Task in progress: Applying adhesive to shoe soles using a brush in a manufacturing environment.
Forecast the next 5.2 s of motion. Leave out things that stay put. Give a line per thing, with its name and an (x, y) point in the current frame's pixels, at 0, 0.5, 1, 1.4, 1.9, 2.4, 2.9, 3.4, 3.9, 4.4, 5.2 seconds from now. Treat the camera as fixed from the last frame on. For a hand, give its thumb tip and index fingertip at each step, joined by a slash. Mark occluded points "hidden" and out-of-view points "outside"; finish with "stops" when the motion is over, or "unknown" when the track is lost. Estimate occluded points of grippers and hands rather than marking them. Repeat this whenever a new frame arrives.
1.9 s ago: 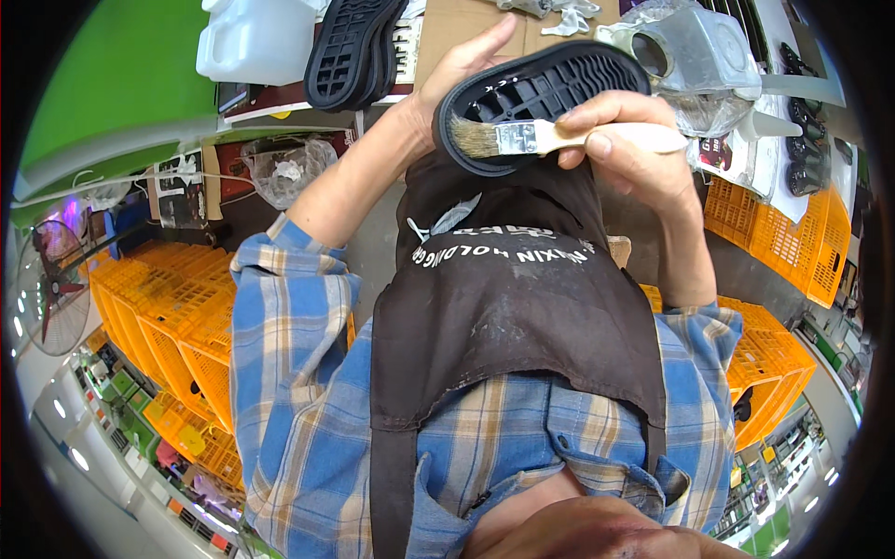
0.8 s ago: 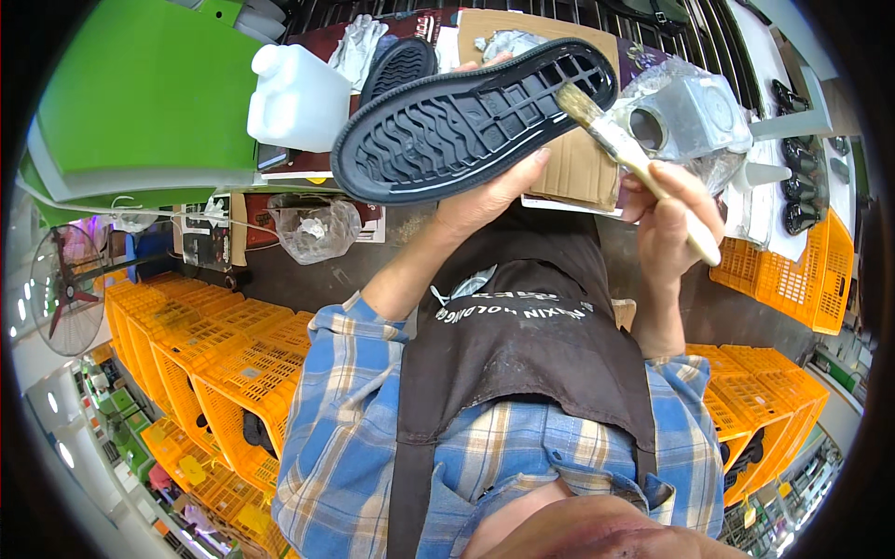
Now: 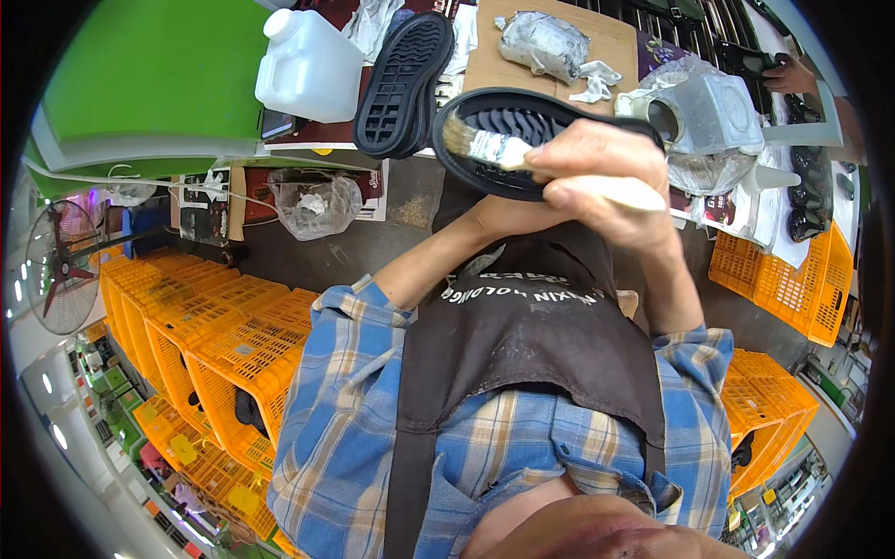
paintbrush with pale handle: (545, 164) (617, 148) (640, 103) (623, 120) (610, 167) (626, 146) (630, 119) (615, 137) (609, 133) (624, 85) (583, 199)
black rubber shoe sole: (538, 140) (545, 173) (517, 168) (527, 150) (492, 105) (436, 73) (466, 169) (486, 154) (487, 152) (486, 161) (474, 142)
left hand: (587, 202)/(587, 179) (521, 171)/(555, 146) (490, 111)/(544, 147) (517, 135)/(528, 105) (476, 88)/(481, 48) (499, 144)/(487, 94) (374, 70)/(511, 65) (453, 104)/(478, 74) (458, 94)/(482, 67) (432, 83)/(491, 69) (399, 96)/(473, 76)
right hand: (549, 192)/(536, 158) (641, 166)/(618, 151) (640, 122)/(622, 112) (613, 114)/(608, 111) (610, 166)/(599, 157) (623, 151)/(612, 142) (622, 110)/(607, 108) (611, 125)/(594, 124) (622, 105)/(599, 122) (654, 93)/(625, 85) (582, 190)/(568, 192)

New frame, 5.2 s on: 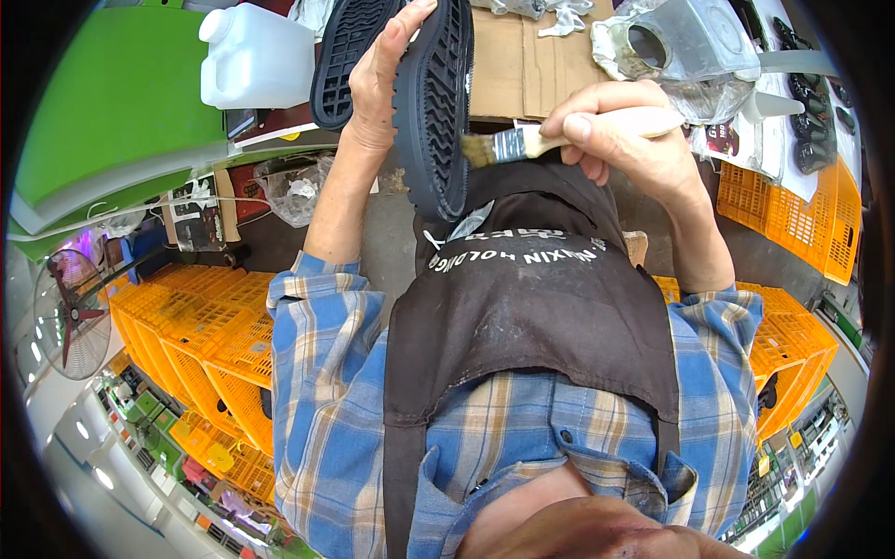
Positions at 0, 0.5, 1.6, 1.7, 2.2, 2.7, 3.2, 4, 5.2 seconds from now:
paintbrush with pale handle: (566, 134) (623, 56) (595, 62) (562, 76) (577, 72) (566, 81) (592, 37) (701, 66) (679, 80)
black rubber shoe sole: (435, 91) (398, 28) (467, 118) (466, 117) (451, 115) (459, 101) (470, 101) (469, 48) hidden
left hand: (344, 59)/(420, 21) (475, 101)/(441, 17) (406, 58)/(494, 88) (404, 63)/(489, 86) (406, 62)/(501, 92) (405, 58)/(491, 87) (413, 61)/(495, 91) (407, 47)/(494, 44) (405, 71)/(334, 30)
right hand: (562, 124)/(548, 129) (675, 54)/(631, 38) (573, 61)/(578, 50) (550, 88)/(547, 63) (574, 87)/(563, 65) (550, 92)/(552, 69) (586, 42)/(580, 22) (729, 84)/(712, 62) (706, 93)/(686, 72)

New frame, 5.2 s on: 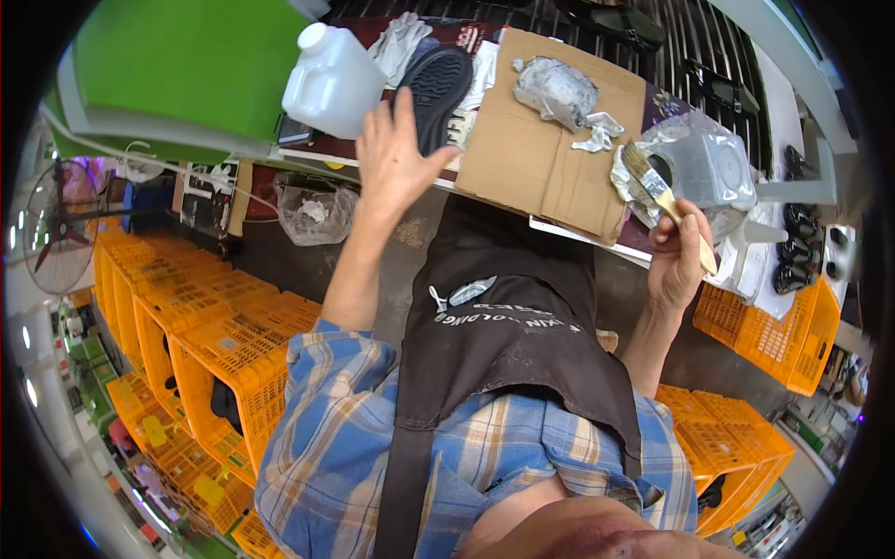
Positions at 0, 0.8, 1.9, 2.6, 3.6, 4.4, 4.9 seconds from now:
paintbrush with pale handle: (671, 205) (671, 187) (678, 227) (598, 231) (570, 234) (651, 202) (533, 215)
black rubber shoe sole: (431, 95) (428, 116) (581, 193) (561, 175) (550, 237) (496, 135) (514, 154)
left hand: (449, 147)/(403, 90) (406, 155)/(455, 112) (548, 164)/(599, 200) (524, 136)/(579, 164) (575, 177)/(574, 235) (559, 174)/(520, 84) (594, 185)/(558, 114)
right hand: (691, 220)/(680, 199) (662, 173)/(665, 176) (691, 244)/(687, 221) (607, 243)/(594, 219) (591, 245)/(568, 226) (670, 242)/(664, 204) (527, 234)/(533, 202)

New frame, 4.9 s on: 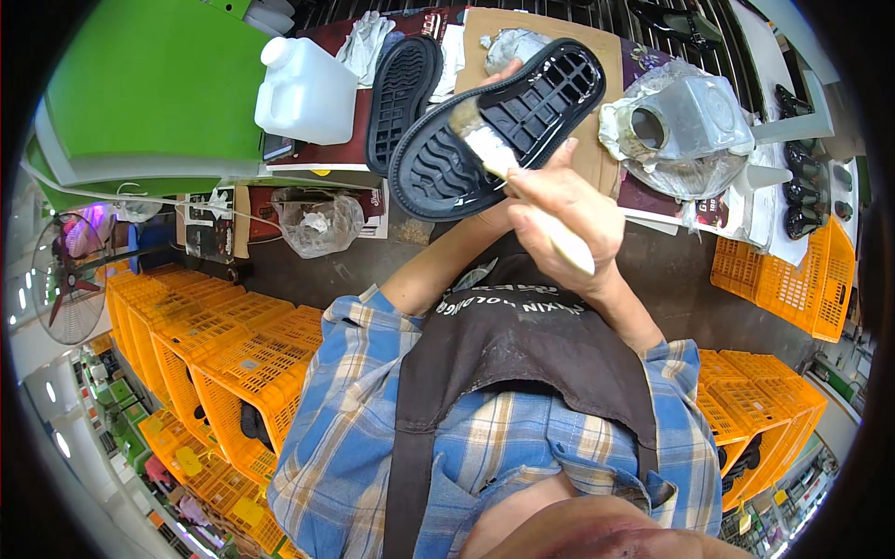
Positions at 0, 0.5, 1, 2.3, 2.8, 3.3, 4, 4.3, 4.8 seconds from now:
paintbrush with pale handle: (520, 184) (530, 172) (579, 142) (584, 145) (562, 186) (619, 138) (584, 180) (586, 190) (599, 166)
black rubber shoe sole: (496, 129) (531, 156) (529, 179) (491, 148) (495, 175) (494, 180) (489, 134) (471, 120) (435, 94)
left hand: (582, 147)/(533, 80) (582, 222)/(581, 182) (510, 176)/(545, 163) (455, 120)/(504, 139) (466, 121)/(517, 159) (463, 130)/(516, 171) (473, 124)/(486, 90) (454, 105)/(466, 68) (487, 152)/(480, 119)
right hand: (518, 205)/(517, 171) (529, 197)/(519, 167) (592, 157)/(570, 140) (581, 158)/(575, 137) (577, 204)/(559, 194) (612, 144)/(609, 131) (578, 177)/(574, 172) (584, 189)/(579, 181) (596, 166)/(593, 164)

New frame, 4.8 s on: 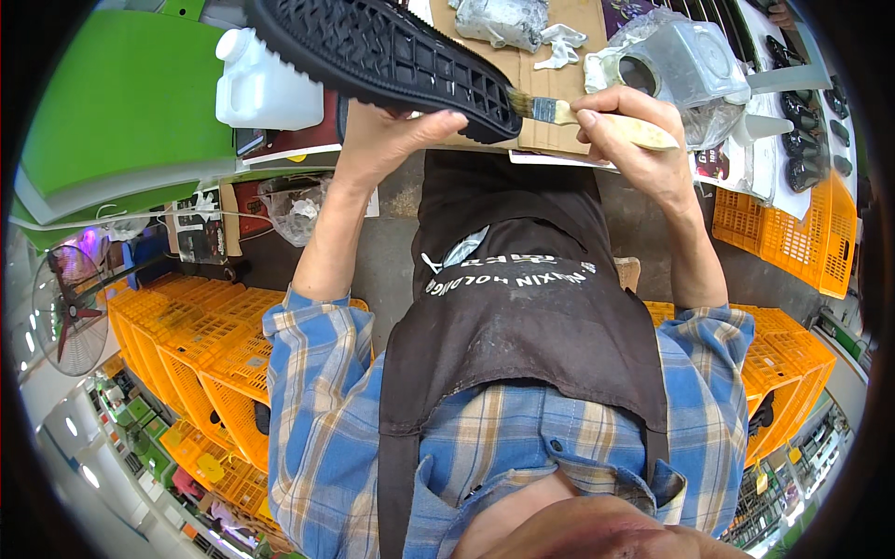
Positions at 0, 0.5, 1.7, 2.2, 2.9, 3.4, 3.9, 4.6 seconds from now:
paintbrush with pale handle: (587, 117) (582, 89) (557, 163) (567, 79) (555, 162) (642, 104) (619, 79) (607, 100)
black rubber shoe sole: (394, 59) (414, 154) (450, 132) (439, 143) (442, 133) (433, 121) (469, 167) (465, 149)
left hand: (460, 113)/(448, 79) (483, 137)/(463, 75) (451, 102)/(435, 76) (442, 101)/(419, 88) (440, 97)/(428, 79) (364, 81)/(459, 95) (433, 95)/(506, 160) (420, 103)/(490, 133)
right hand: (584, 117)/(580, 116) (571, 77)/(567, 84) (561, 135)/(552, 153) (574, 66)/(559, 69) (557, 139)/(551, 149) (670, 131)/(649, 104) (626, 87)/(604, 76) (594, 92)/(591, 96)

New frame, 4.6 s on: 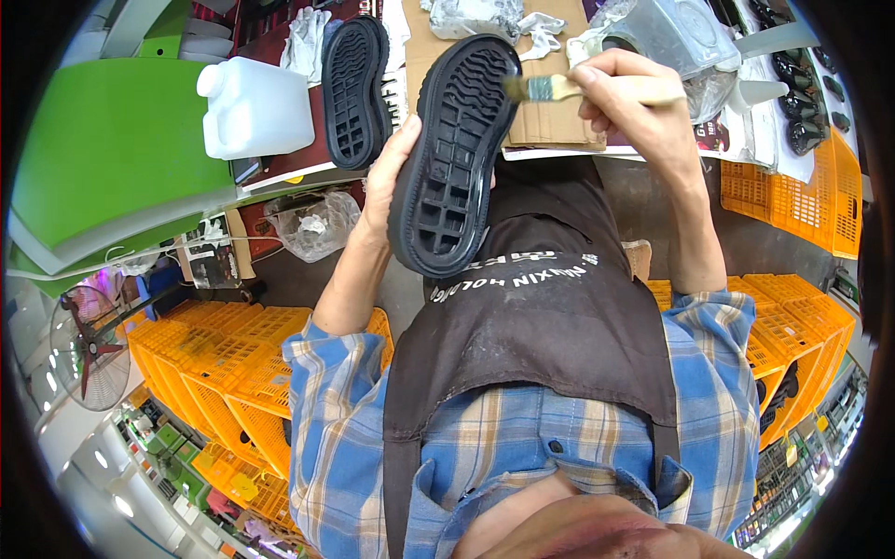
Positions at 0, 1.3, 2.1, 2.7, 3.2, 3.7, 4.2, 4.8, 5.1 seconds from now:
paintbrush with pale handle: (590, 87) (526, 164) (724, 74) (707, 95) (673, 88) (671, 75) (663, 80) (676, 131) (677, 112)
black rubber shoe sole: (454, 154) (464, 126) outside hidden hidden hidden hidden hidden hidden
black rubber shoe sole: (354, 92) (354, 92) (354, 92) (354, 92) (354, 92) (304, 49) (306, 79) (509, 65) (535, 93)
left hand: (402, 114)/(478, 134) (400, 97)/(475, 103) outside unknown
right hand: (575, 80)/(574, 84) (534, 179)/(513, 171) (753, 97)/(732, 74) (733, 108)/(715, 90) (696, 102)/(683, 81) (670, 68)/(668, 65) (661, 70)/(654, 71) (678, 137)/(677, 124) (700, 137)/(686, 105)

